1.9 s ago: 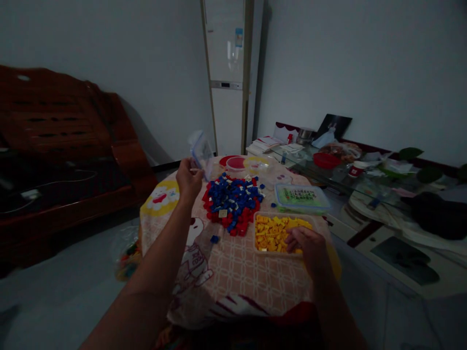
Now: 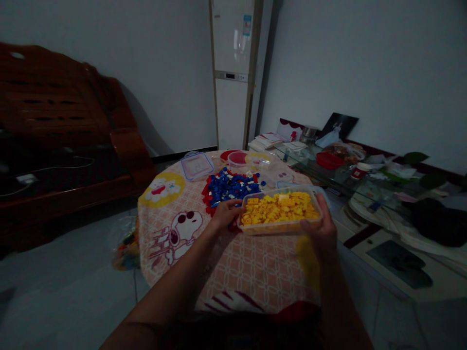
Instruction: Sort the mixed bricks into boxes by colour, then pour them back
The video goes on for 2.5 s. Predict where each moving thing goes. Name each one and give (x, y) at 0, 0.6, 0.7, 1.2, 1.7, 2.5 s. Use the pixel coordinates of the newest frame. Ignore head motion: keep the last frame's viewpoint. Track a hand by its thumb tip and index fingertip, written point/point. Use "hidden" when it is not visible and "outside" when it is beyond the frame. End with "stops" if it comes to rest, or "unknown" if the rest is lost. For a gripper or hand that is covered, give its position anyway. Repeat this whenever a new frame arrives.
clear rectangular plastic box: (280, 212) (245, 176) (244, 174) (243, 168) (245, 174) (247, 185)
bunch of yellow bricks: (279, 210) (244, 181) (243, 180) (238, 177) (230, 186) (229, 187)
left hand: (245, 209)/(246, 204) (225, 187)/(227, 195) (225, 186)/(227, 194) (228, 186)/(232, 192) (233, 190)/(237, 195) (244, 198)/(253, 201)

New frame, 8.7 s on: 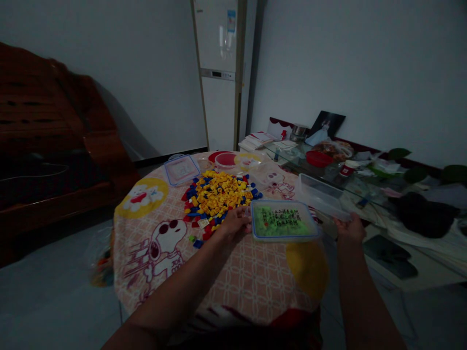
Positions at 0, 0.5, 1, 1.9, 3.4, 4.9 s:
clear lid with blue rim: (283, 219) (277, 231) (277, 230) (278, 231) (173, 145) (176, 169)
clear rectangular plastic box: (283, 224) (277, 235) (277, 234) (278, 235) (277, 235) (277, 229)
bunch of green bricks: (281, 222) (275, 234) (275, 233) (276, 234) (273, 236) (274, 230)
left hand: (255, 219)/(253, 213) (244, 229)/(243, 222) (244, 229)/(243, 222) (243, 228)/(244, 220) (174, 159)/(172, 152) (239, 227)/(244, 216)

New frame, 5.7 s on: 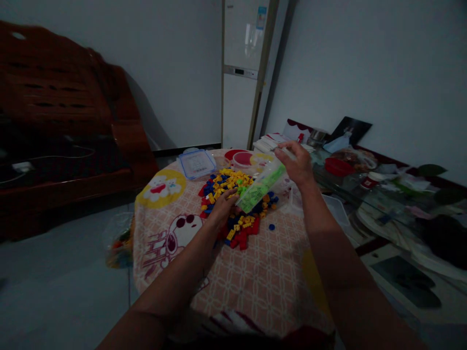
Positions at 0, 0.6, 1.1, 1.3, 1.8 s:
clear rectangular plastic box: (263, 185) (250, 173) (256, 181) (259, 183) (303, 204)
bunch of green bricks: (260, 189) (245, 184) (238, 187) stops
left hand: (241, 195)/(238, 189) (231, 183)/(237, 183) (241, 189)/(241, 184) (244, 191)/(245, 186) (262, 221)/(263, 204)
right hand: (276, 150)/(278, 150) (238, 128)/(246, 131) (235, 132)/(244, 135) (237, 135)/(246, 138) (331, 177)/(328, 177)

